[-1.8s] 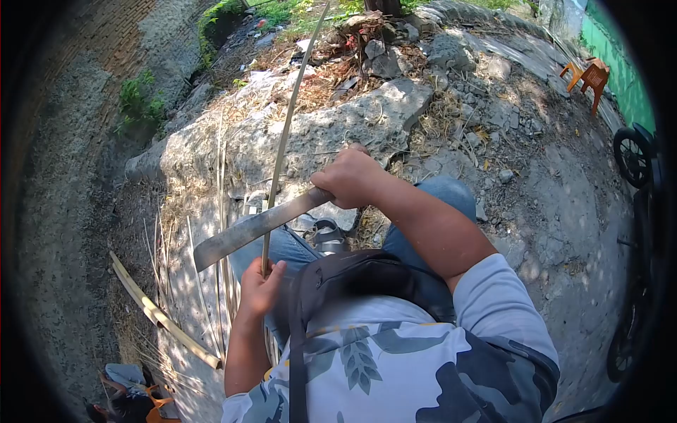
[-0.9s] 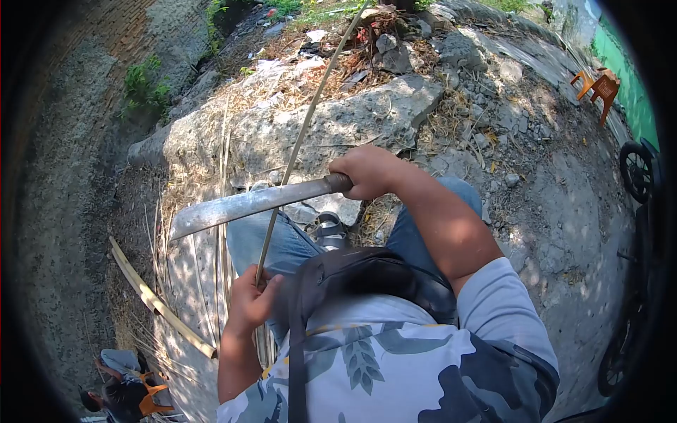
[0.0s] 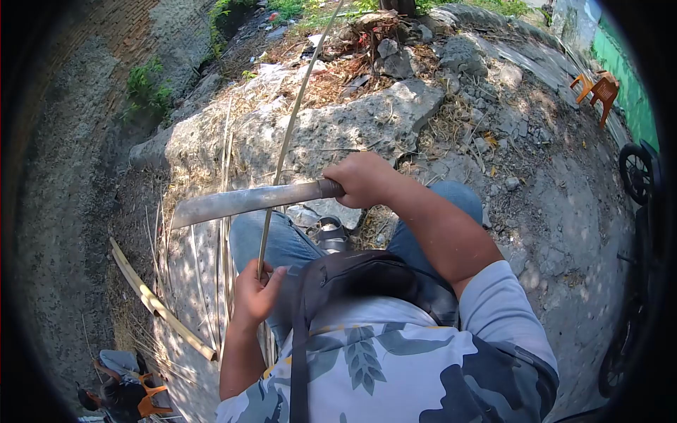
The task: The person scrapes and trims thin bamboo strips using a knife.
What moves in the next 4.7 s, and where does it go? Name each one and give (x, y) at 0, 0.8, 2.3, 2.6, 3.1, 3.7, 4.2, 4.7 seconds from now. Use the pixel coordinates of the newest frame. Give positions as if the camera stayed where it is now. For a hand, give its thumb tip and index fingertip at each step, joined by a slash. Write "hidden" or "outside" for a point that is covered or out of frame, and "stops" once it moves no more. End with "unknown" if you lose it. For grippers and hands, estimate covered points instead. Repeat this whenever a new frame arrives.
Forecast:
machete with dark handle: (264, 197) (269, 228) (273, 178) (281, 213) (290, 134) (327, 86) (283, 201) (300, 131)
long thin bamboo strip: (287, 139) (292, 151) (282, 147) (286, 149) (281, 159) (277, 164) (294, 172) (283, 165)
left hand: (283, 270)/(271, 278) (283, 273)/(270, 278) (272, 281)/(261, 289) (264, 282)/(253, 292) (258, 290)/(247, 301) (238, 297)/(227, 310) (247, 287)/(241, 297) (248, 285)/(248, 295)
right hand: (342, 195)/(338, 186) (340, 205)/(335, 199) (350, 183)/(346, 174) (353, 188)/(346, 181) (357, 167)/(357, 157) (376, 139)/(379, 130) (354, 190)/(345, 182) (357, 159)/(363, 150)

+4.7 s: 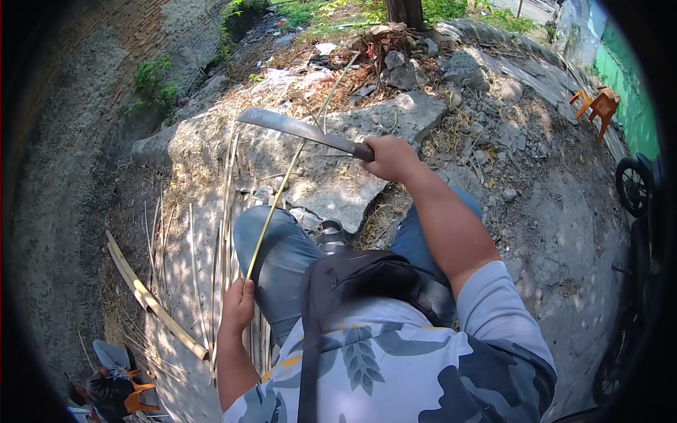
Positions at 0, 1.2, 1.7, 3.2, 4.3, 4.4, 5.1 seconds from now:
machete with dark handle: (311, 132) (286, 223) (333, 98) (304, 134) (307, 136) (292, 170) (317, 116)
long thin bamboo strip: (292, 165) (288, 184) (290, 175) (277, 174) (278, 176) (276, 180) (279, 171)
left hand: (251, 280)/(249, 291) (240, 294)/(236, 307) (239, 294)/(237, 308) stops
right hand: (364, 163)/(371, 154) (349, 199)/(345, 192) (374, 154)/(378, 147) (365, 167)/(362, 159) (364, 171)/(363, 162) (356, 185)/(355, 178) (364, 160)/(369, 149)

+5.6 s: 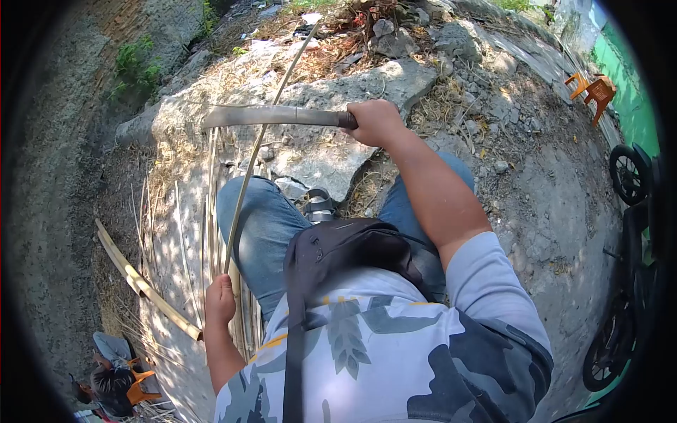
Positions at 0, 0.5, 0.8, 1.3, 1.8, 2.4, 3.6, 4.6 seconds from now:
machete with dark handle: (288, 114) (264, 176) (323, 48) (263, 172) (257, 186) (248, 200) (304, 183) (435, 75)
long thin bamboo strip: (258, 144) (279, 133) (282, 130) (279, 97) (290, 106) (296, 115) (354, 111) (367, 141)
left hand: (225, 274)/(229, 287) (231, 262)/(231, 277) (230, 270)/(230, 286) (252, 251)/(238, 268) (263, 252)/(249, 264) (256, 262)/(245, 270) (264, 253)/(259, 268) (265, 275)/(252, 290)
right hand: (347, 130)/(356, 121) (332, 150)/(332, 143) (360, 104)/(367, 101) (338, 148)/(334, 140) (329, 160)/(329, 152) (324, 181)/(322, 173) (390, 190)/(395, 178) (473, 152)/(482, 148)

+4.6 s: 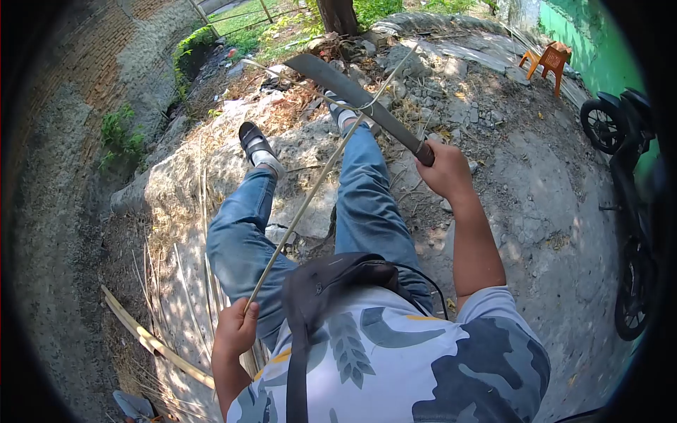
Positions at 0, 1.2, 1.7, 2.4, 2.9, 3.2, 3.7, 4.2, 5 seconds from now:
machete with dark handle: (367, 104) (354, 111) (294, 202) (294, 219) (305, 182) (308, 176) (280, 220) (324, 141) (299, 162)
long thin bamboo strip: (323, 176) (310, 180) (313, 171) (322, 181) (312, 167) (298, 159) (326, 150) (316, 171) (322, 162)
left hand: (257, 303)/(249, 318) (243, 294)/(237, 308) (246, 282)/(240, 295) (250, 280)/(241, 290) (252, 280)/(246, 293) (239, 277)/(235, 290) (274, 273)/(258, 280) (263, 289)/(249, 295) (270, 281)/(257, 287)
right hand: (418, 160)/(425, 154) (409, 151)/(413, 147) (360, 202)/(361, 192) (360, 210)/(362, 202) (365, 207)/(367, 197) (371, 190)/(375, 181) (348, 225)/(348, 214) (374, 186)/(381, 179) (354, 204)/(363, 197)

